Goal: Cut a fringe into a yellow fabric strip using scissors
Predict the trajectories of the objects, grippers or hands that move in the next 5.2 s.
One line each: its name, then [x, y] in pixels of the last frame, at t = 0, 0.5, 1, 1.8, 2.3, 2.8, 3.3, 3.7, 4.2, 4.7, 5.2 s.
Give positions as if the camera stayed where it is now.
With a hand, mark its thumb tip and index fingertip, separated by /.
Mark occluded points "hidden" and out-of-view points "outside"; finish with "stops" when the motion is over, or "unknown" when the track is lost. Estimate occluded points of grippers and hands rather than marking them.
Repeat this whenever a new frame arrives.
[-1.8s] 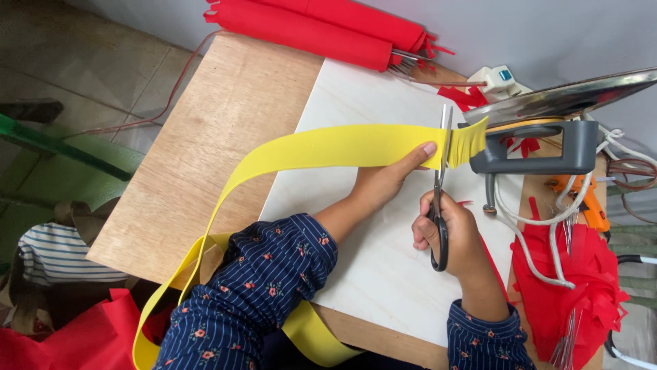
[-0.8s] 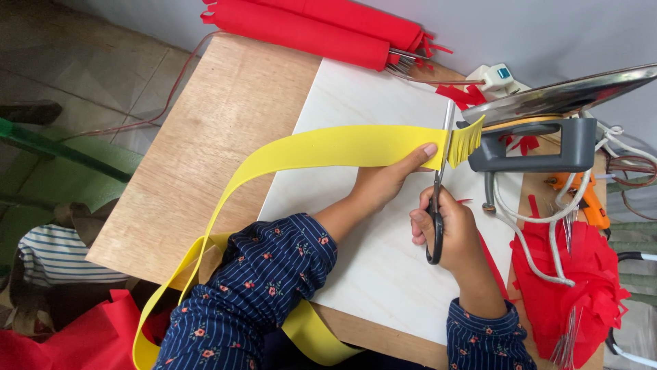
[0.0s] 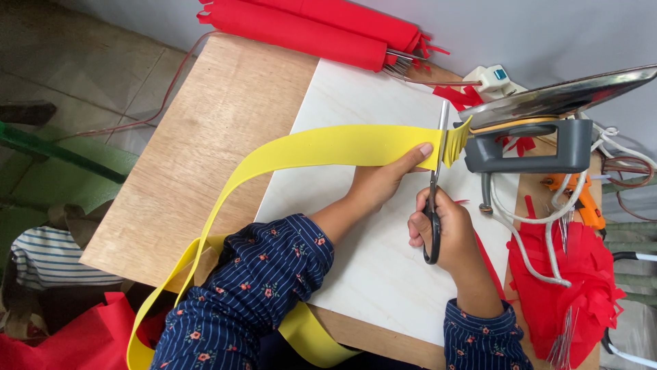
long yellow fabric strip: [304, 147] [306, 150] [305, 149] [305, 149] [304, 149] [307, 159] [303, 148] [291, 138] [299, 144] stops
left hand: [436, 144]/[422, 143] [443, 151]/[429, 149] [440, 150]/[426, 148] [441, 152]/[426, 146] [441, 152]/[427, 146] [445, 164]/[437, 154] [429, 147]/[423, 142] [420, 127]/[405, 115] [429, 139]/[417, 128] stops
right hand: [408, 211]/[418, 213] [413, 210]/[420, 211] [411, 207]/[418, 210] [412, 211]/[420, 210] [414, 206]/[421, 209] [417, 203]/[424, 207] [412, 221]/[417, 212] [403, 228]/[413, 220] [406, 221]/[414, 217] stops

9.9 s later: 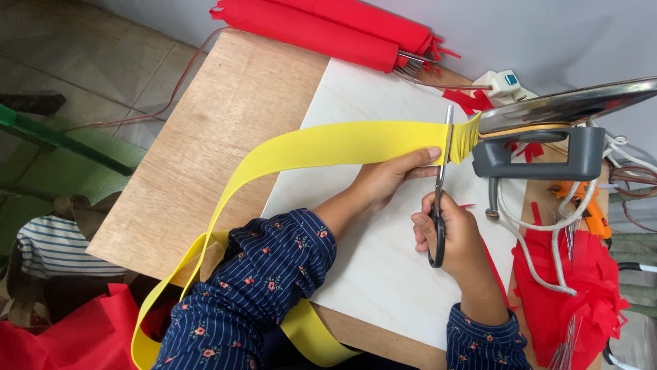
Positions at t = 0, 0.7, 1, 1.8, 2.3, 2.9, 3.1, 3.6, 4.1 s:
left hand: [444, 149]/[434, 136] [447, 157]/[440, 143] [445, 157]/[439, 146] [443, 157]/[438, 146] [448, 173]/[441, 161] [453, 174]/[447, 162] [452, 174]/[447, 163] stops
right hand: [412, 213]/[421, 218] [416, 212]/[424, 216] [415, 211]/[424, 216] [415, 215]/[426, 217] [427, 213]/[430, 212] [425, 210]/[430, 212] stops

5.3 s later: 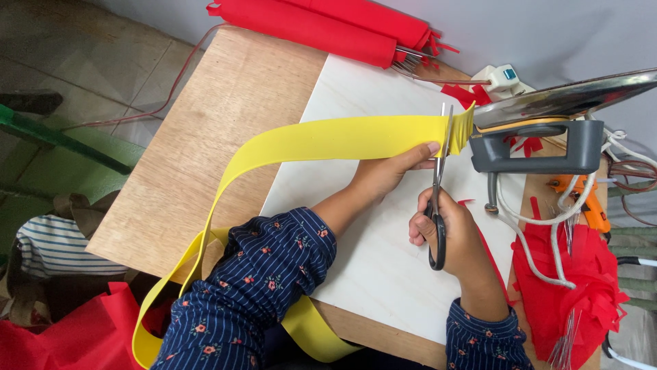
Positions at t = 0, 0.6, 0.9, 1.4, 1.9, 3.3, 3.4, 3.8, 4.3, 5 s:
left hand: [442, 143]/[431, 133] [442, 142]/[431, 131] [442, 142]/[432, 130] [442, 141]/[433, 130] [441, 142]/[432, 130] [446, 158]/[440, 143] [447, 158]/[440, 143] [446, 156]/[438, 143] [450, 163]/[444, 152] [443, 157]/[438, 148]

